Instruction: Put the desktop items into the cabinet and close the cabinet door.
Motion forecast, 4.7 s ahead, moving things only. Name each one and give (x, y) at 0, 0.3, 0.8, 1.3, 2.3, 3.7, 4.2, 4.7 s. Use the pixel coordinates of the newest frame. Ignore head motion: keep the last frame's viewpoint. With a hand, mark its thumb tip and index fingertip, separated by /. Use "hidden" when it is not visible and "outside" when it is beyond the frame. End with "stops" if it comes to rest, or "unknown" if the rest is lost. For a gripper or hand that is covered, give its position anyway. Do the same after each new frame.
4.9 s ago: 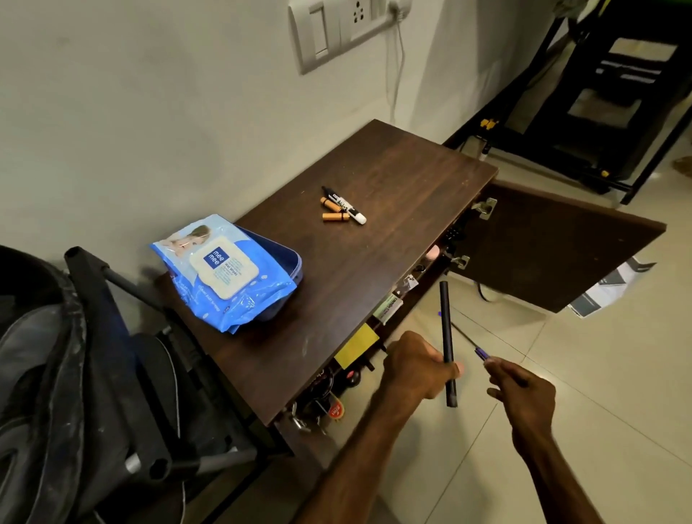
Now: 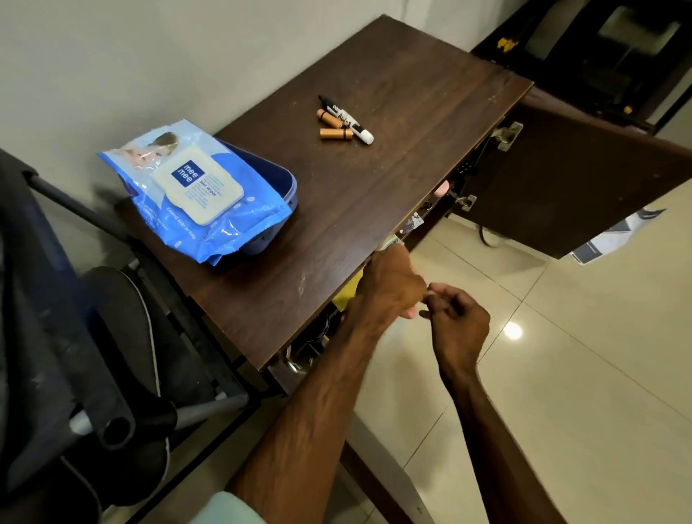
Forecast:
black and white marker: (346, 120) (346, 120) (328, 104) (309, 116) hidden (399, 261) (395, 266) (391, 270)
pair of small orange cylinders: (333, 127) (333, 127) (323, 126) (313, 123) hidden (411, 290) (403, 295) (404, 300)
left hand: (416, 286)/(414, 285) (397, 210)/(406, 216) (350, 205)/(350, 192) (355, 207)/(349, 190) (444, 218)/(453, 235) (413, 278)/(414, 276) (401, 280)/(401, 277) (407, 286)/(404, 284)
right hand: (433, 298)/(432, 289) (437, 184)/(437, 171) (310, 116)/(343, 113) (309, 125)/(324, 117) (435, 247)/(440, 237) (405, 276)/(400, 276) unknown

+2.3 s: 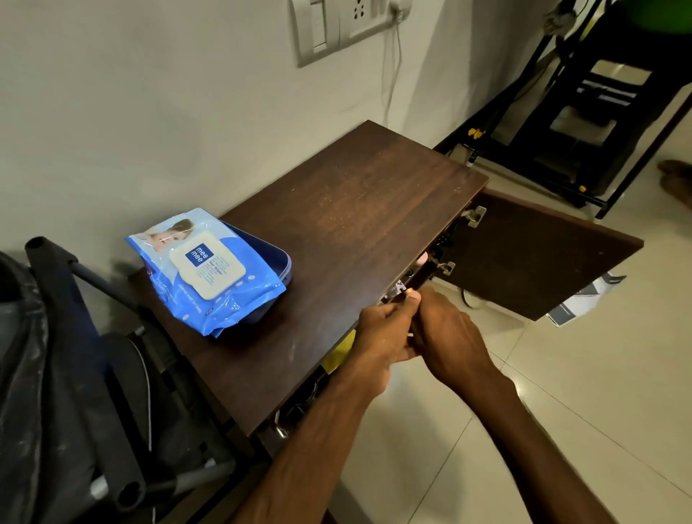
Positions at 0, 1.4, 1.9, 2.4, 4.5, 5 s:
pair of small orange cylinders: hidden (392, 356) (384, 361) (386, 365) hidden (395, 317)
left hand: (416, 295)/(425, 308) (394, 344)/(395, 342) (383, 346)/(384, 342) (389, 351)/(387, 349) (384, 364)/(380, 352) (386, 361)/(381, 349)
right hand: (411, 317)/(415, 308) (391, 339)/(385, 338) unknown

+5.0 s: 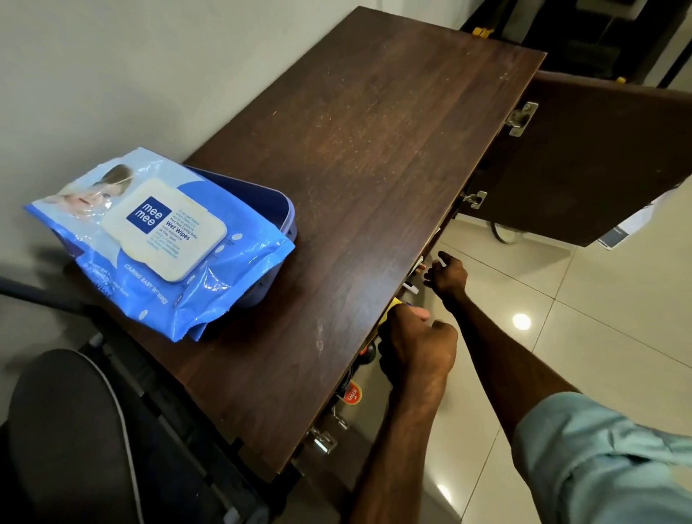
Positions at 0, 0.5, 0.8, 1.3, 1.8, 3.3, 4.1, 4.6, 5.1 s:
brown cabinet door with metal latch: (335, 481) (335, 481) (335, 481) (335, 481) outside (366, 356) (350, 365) (353, 355) (350, 362)
left hand: (439, 324)/(427, 309) (432, 337)/(440, 330) (444, 355)/(448, 369) (472, 522)/(493, 494) outside (438, 453)/(408, 368) (432, 389)/(393, 338) (471, 330)/(449, 280) (462, 297)/(467, 259)
right hand: (436, 264)/(441, 257) (468, 322)/(457, 308) (475, 356)/(459, 341) outside outside (427, 388)/(420, 331) (377, 381)/(408, 307) (536, 231)/(529, 174) (579, 143)/(615, 75)

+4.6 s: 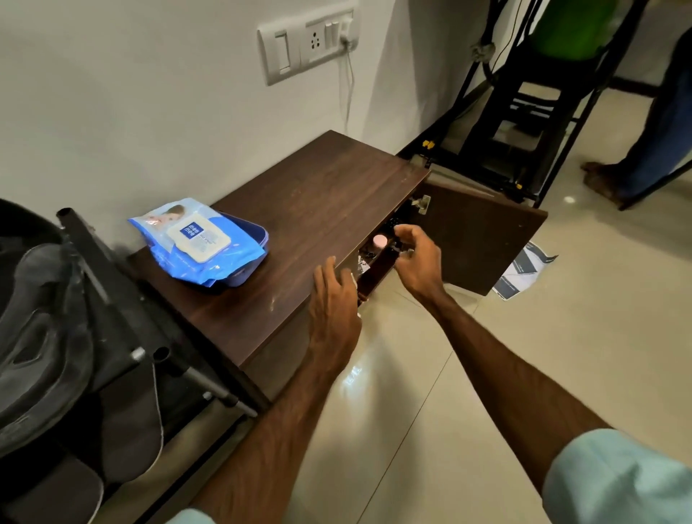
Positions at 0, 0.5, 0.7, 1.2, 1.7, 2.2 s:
brown cabinet door: (478, 236) (469, 236) (468, 236) (460, 251) (395, 249) (387, 245)
left hand: (359, 312)/(348, 283) (359, 296)/(363, 274) (360, 300)/(363, 280) (353, 289)/(353, 266) (338, 284)/(338, 266) (334, 284)/(333, 266)
right hand: (402, 263)/(398, 232) (445, 221)/(461, 187) (454, 225)/(471, 191) (472, 220)/(470, 211) (395, 220)/(406, 228) (377, 240)/(380, 240)

